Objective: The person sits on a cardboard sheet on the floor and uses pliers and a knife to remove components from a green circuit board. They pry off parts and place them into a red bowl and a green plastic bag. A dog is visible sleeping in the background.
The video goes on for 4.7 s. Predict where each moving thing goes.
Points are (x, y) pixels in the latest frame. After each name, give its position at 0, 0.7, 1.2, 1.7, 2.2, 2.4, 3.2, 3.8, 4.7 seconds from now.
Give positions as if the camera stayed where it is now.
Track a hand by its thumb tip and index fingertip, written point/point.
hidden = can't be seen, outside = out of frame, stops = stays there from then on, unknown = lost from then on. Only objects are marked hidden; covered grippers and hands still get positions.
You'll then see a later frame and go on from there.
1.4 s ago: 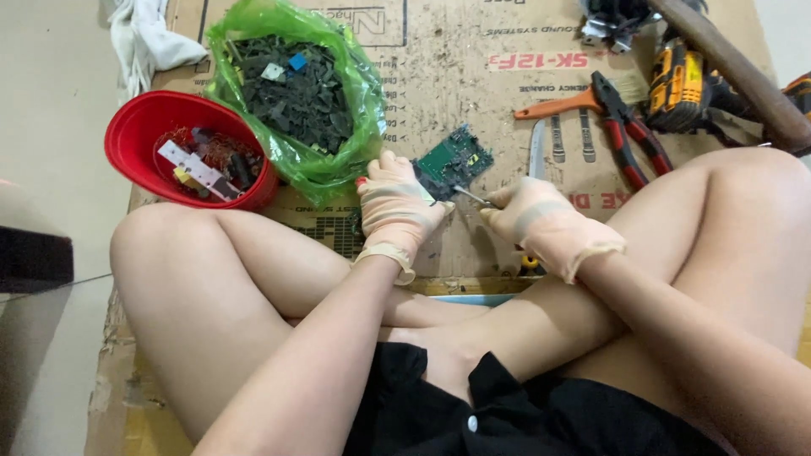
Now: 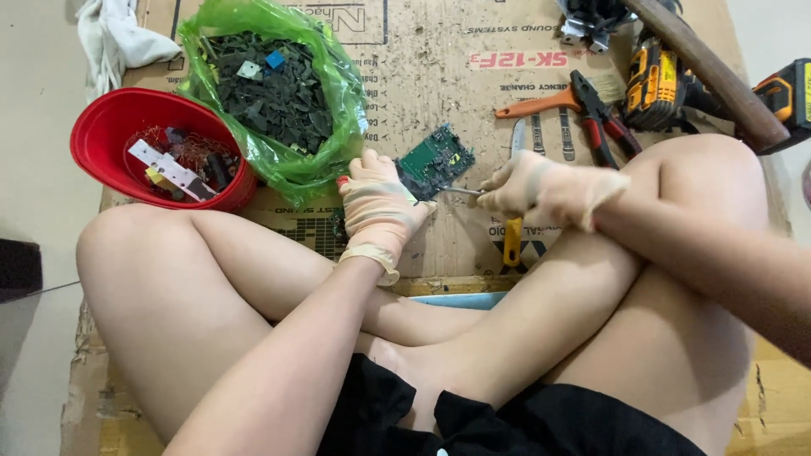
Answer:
green circuit board: (412, 181) (408, 185) (411, 181) (415, 183) (415, 185) (415, 180) (291, 97) (441, 157) (442, 161)
yellow-handled screwdriver: (484, 194) (482, 187) (471, 208) (489, 197) (488, 191) (514, 155) (520, 147) (547, 136) (504, 171)
left hand: (427, 206)/(385, 166) (430, 205)/(385, 167) (432, 206)/(384, 165) (432, 204)/(388, 162) (433, 202)/(388, 163) (435, 203)/(389, 162) (223, 62)/(307, 59) (445, 196)/(414, 147) (449, 198)/(415, 149)
right hand: (489, 202)/(484, 194) (477, 204)/(478, 187) (474, 214)/(475, 208) (484, 198)/(490, 201) (485, 197)/(495, 191) (513, 163)/(520, 163) (516, 145)/(520, 151) (534, 143)/(546, 139) (495, 178)/(500, 184)

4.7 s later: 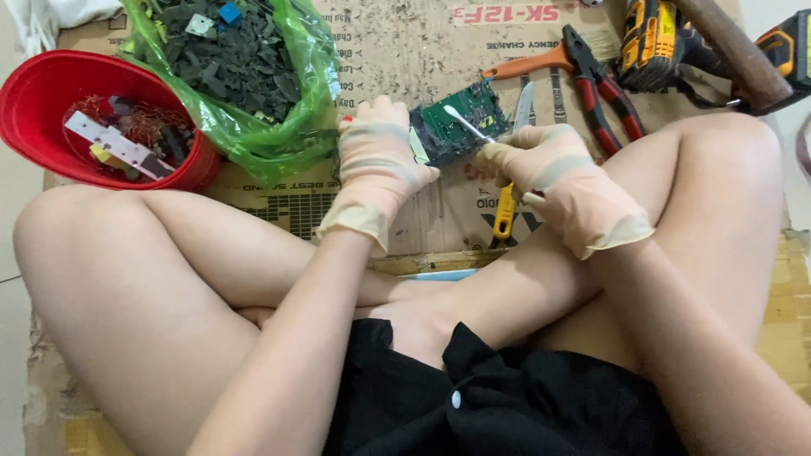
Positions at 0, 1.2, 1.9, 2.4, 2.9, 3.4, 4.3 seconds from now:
green circuit board: (427, 136) (412, 164) (415, 166) (417, 165) (423, 164) (416, 164) (435, 155)
yellow-handled screwdriver: (493, 144) (467, 164) (457, 168) (450, 182) (450, 180) (485, 141) (488, 134)
left hand: (435, 175)/(399, 123) (425, 191)/(393, 158) (432, 204)/(396, 173) (436, 196)/(394, 167) (437, 183)/(401, 167) (380, 132)/(368, 128) (420, 100)/(429, 94)
right hand: (484, 153)/(489, 159) (491, 161)/(498, 179) (461, 166)/(479, 193) (461, 201)/(464, 211) (442, 177)/(454, 195) (480, 149)/(475, 176) (493, 132)/(485, 160)

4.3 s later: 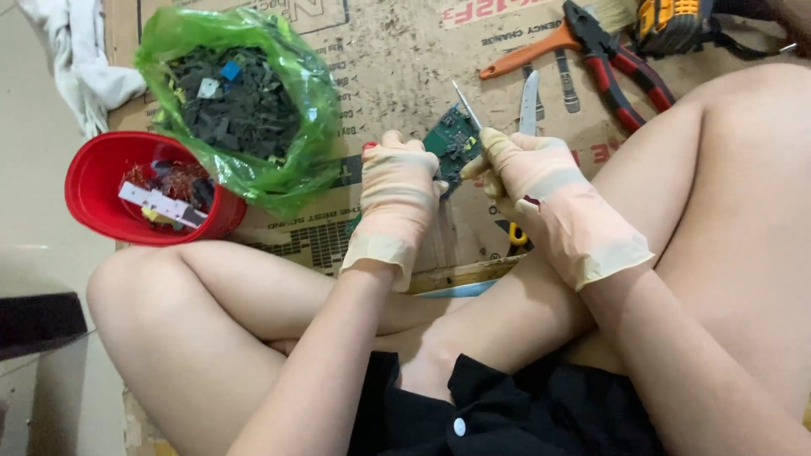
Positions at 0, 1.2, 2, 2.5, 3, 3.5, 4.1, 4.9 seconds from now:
green circuit board: (437, 162) (430, 178) (430, 178) (434, 178) (437, 177) stops
yellow-handled screwdriver: (484, 134) (582, 100) (502, 184) (489, 206) (481, 206) (465, 211) (461, 216) (449, 212)
left hand: (404, 117)/(411, 110) (332, 91)/(334, 84) (448, 202)/(406, 136) (451, 213)/(414, 164) (450, 210)/(416, 167) (453, 211)/(420, 171) (456, 212)/(421, 173) (443, 206)/(419, 168)
right hand: (490, 131)/(485, 162) (604, 76)/(557, 91) (515, 189)/(520, 195) (493, 198)/(504, 211) (487, 212)/(489, 220) (465, 213)/(476, 224) (457, 217)/(475, 230) (448, 226)/(467, 237)

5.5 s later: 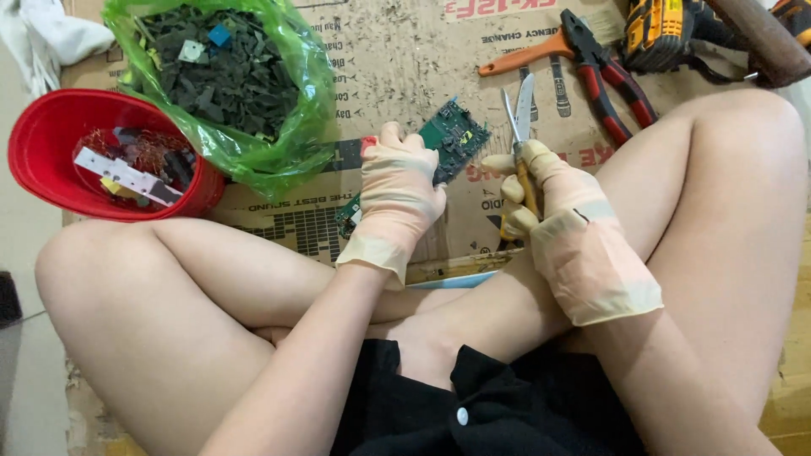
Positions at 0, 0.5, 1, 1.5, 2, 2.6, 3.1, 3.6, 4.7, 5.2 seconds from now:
green circuit board: (428, 162) (428, 159) (433, 157) (408, 182) (424, 179) (424, 179) (424, 179) (413, 175) stops
yellow-handled screwdriver: (521, 155) (529, 154) (516, 155) (518, 151) (514, 151) (504, 158) (487, 171) (477, 191) (440, 223) (435, 217)
left hand: (439, 188)/(426, 169) (440, 178)/(430, 160) (439, 179)/(428, 163) (425, 178)/(421, 150) (361, 87)/(376, 109) (179, 58)/(172, 51) (320, 140)/(321, 131) (429, 231)/(385, 153) (425, 215)/(388, 156) (424, 215)/(389, 158)
right hand: (531, 142)/(505, 163) (534, 134)/(505, 154) (528, 148)/(498, 166) (536, 149)/(502, 167) (529, 153)/(494, 169) (516, 145)/(483, 169) (485, 172)/(472, 192) (469, 179)/(477, 211) (450, 214)/(461, 222) (443, 212)/(454, 230)

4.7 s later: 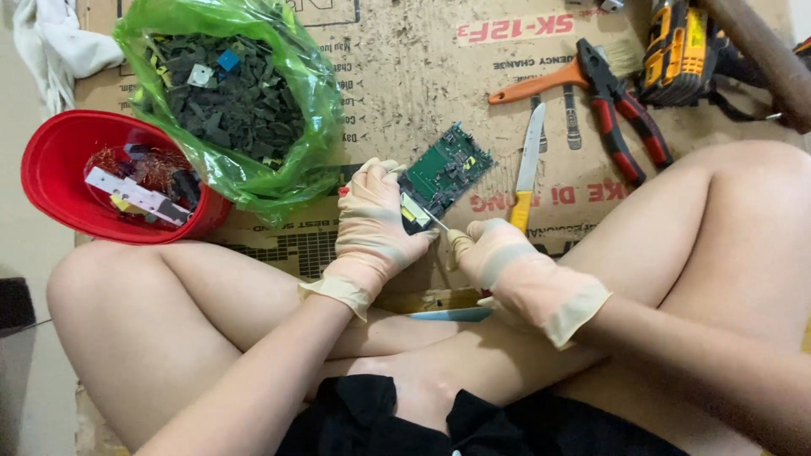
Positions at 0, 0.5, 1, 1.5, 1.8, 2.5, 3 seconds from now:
green circuit board: (422, 193) (422, 193) (418, 190) (412, 195) (421, 185) (433, 175) (440, 176)
yellow-handled screwdriver: (451, 233) (447, 231) (444, 227) (427, 231) (438, 233) (495, 204) (486, 211)
left hand: (437, 229)/(402, 168) (436, 228)/(403, 169) (434, 233)/(404, 170) (428, 233)/(394, 171) (418, 215)/(389, 159) (441, 193)/(423, 178) (440, 186)/(432, 171)
right hand: (462, 225)/(472, 233) (455, 227)/(465, 244) (431, 233)/(449, 239) (419, 236)/(435, 229) (418, 236)/(421, 251) (485, 195)/(484, 214) (476, 197)/(478, 218)

